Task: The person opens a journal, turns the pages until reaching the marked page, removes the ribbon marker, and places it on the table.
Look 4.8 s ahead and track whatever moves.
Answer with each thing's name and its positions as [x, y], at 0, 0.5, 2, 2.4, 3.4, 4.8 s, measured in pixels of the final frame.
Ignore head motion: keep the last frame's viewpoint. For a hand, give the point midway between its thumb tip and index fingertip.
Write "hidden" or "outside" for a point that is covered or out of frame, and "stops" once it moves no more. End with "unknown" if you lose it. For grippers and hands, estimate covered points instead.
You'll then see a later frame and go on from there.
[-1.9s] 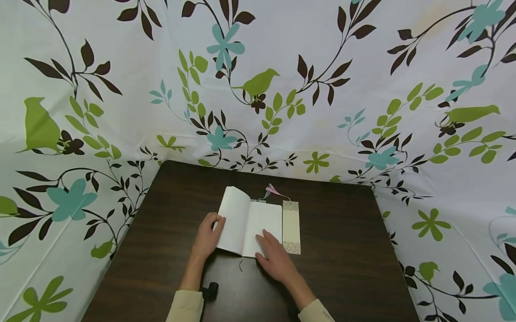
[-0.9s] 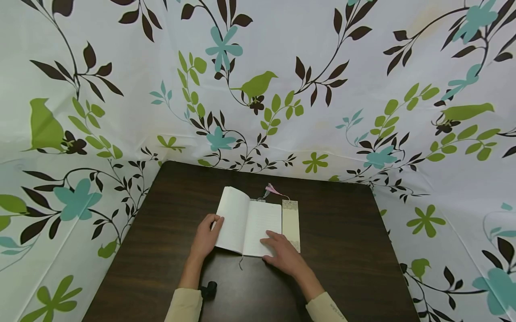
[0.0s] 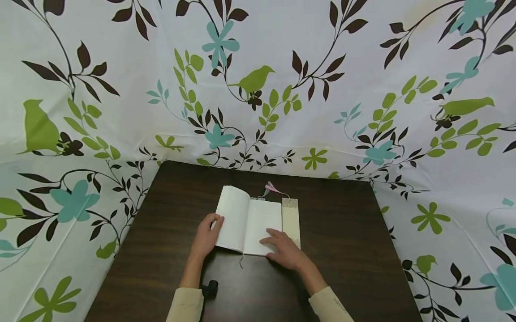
right hand: [262, 252] [266, 255] [262, 228] [237, 231] [254, 244] [271, 238]

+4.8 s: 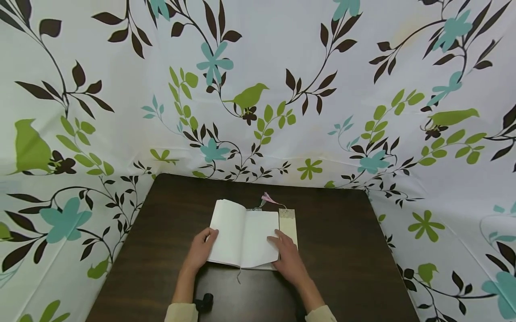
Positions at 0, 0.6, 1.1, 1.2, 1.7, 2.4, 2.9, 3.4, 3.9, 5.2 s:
pale blue-green bookmark with patterned ends: hidden hidden hidden [254, 222] [254, 222] [251, 235] [250, 240] [251, 239] [278, 227] [302, 232]
left hand: [214, 237] [214, 239] [213, 239] [213, 238] [211, 230] stops
right hand: [268, 251] [263, 238] [251, 246] [247, 245] [227, 250] [257, 228] [256, 235] [256, 238] [285, 225] [300, 230]

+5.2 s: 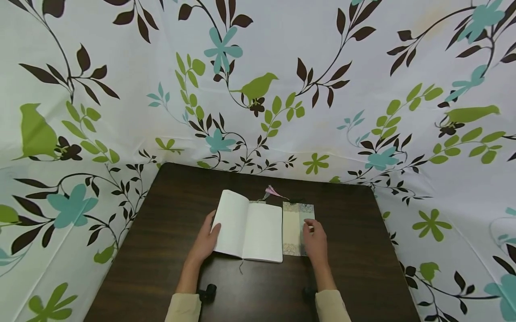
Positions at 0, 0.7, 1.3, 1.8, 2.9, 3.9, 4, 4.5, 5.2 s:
right hand: [304, 225] [258, 247] [257, 250] [256, 252] [264, 255] [247, 239] [241, 242] [230, 249] [250, 248]

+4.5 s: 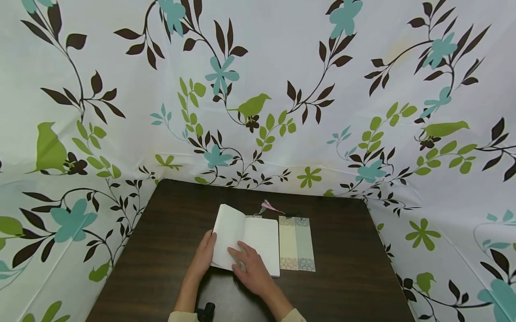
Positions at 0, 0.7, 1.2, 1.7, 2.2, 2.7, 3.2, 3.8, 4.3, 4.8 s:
right hand: [227, 261] [247, 260] [251, 267] [253, 267] [254, 268] [260, 275] [267, 263] [254, 249] [233, 265] [240, 263]

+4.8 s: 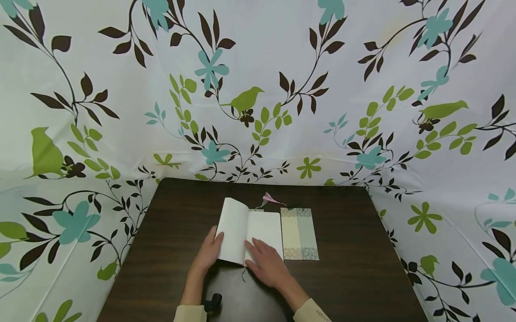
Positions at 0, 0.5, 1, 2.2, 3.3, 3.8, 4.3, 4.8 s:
right hand: [243, 256] [257, 254] [257, 257] [266, 234] [236, 254] [248, 254] [255, 257] [256, 259]

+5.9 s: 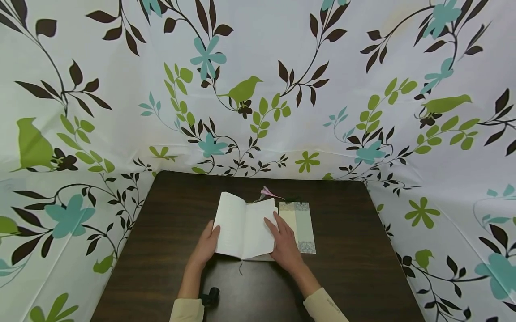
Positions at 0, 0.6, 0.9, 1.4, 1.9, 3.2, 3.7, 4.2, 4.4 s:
cream bookmark with patterned ends: hidden [254, 219] [254, 219] [254, 219] [252, 229] [274, 217] [306, 218] [321, 226] [323, 227]
right hand: [261, 234] [236, 236] [231, 241] [230, 244] [252, 232] [282, 220] [317, 221] [331, 230] [334, 232]

